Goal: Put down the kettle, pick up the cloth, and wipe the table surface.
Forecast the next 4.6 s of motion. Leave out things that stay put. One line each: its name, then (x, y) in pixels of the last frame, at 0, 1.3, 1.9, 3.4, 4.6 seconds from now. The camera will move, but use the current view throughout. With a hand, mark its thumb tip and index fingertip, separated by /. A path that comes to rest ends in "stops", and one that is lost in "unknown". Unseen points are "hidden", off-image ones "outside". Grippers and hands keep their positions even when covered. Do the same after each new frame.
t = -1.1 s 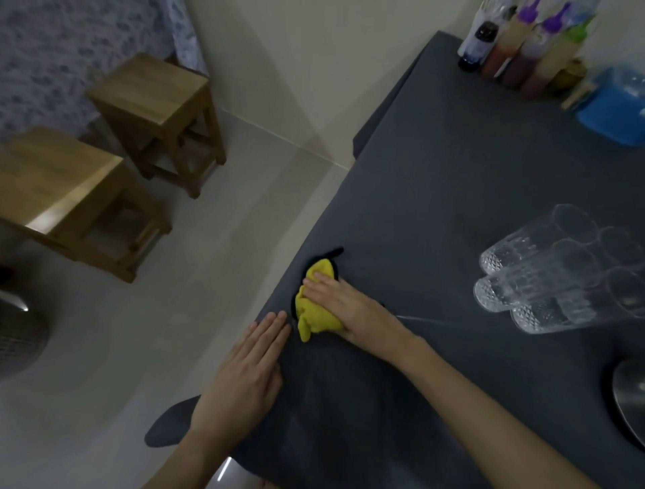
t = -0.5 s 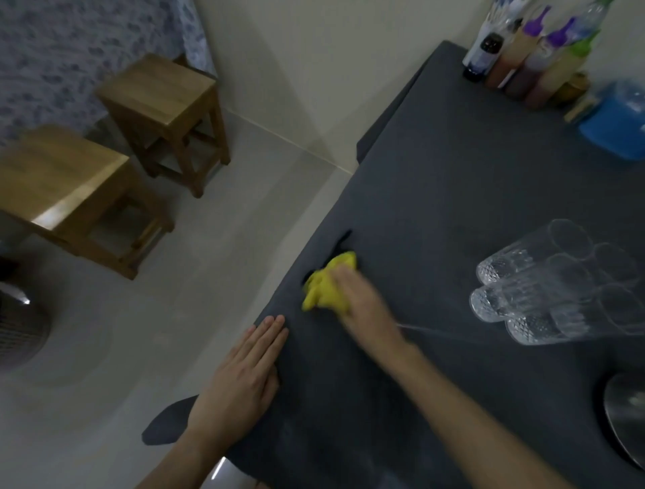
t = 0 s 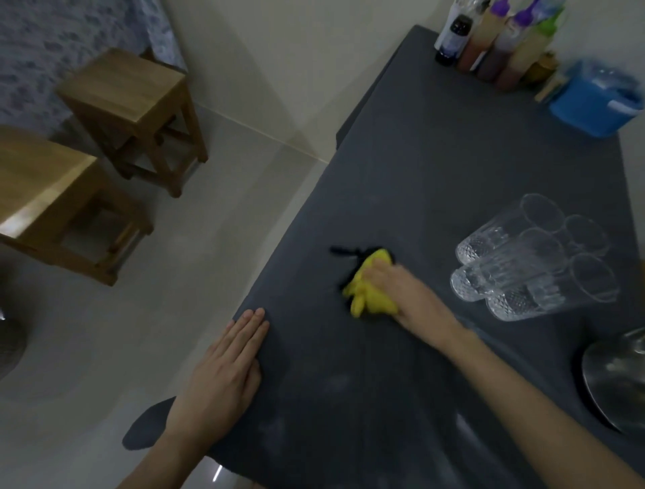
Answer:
yellow cloth with black trim: (370, 284) (311, 453) (336, 412) (371, 260) (353, 318)
right hand: (384, 292)/(370, 270) (321, 457)/(303, 455) (332, 434)/(330, 401) (363, 274)/(370, 247) (371, 346)/(352, 310)

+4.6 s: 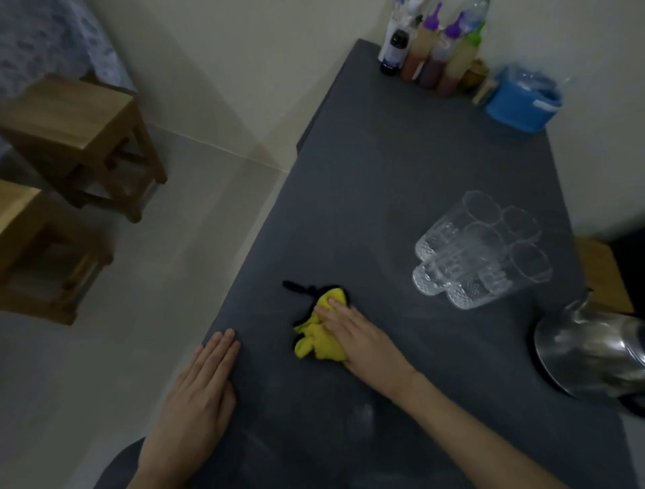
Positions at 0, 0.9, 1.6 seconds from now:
yellow cloth with black trim: (322, 326) (362, 367) (375, 398)
left hand: (237, 376)/(237, 342) (237, 383)/(234, 346) (332, 405)/(323, 370)
right hand: (343, 350)/(321, 318) (375, 406)/(359, 362) (391, 432)/(373, 398)

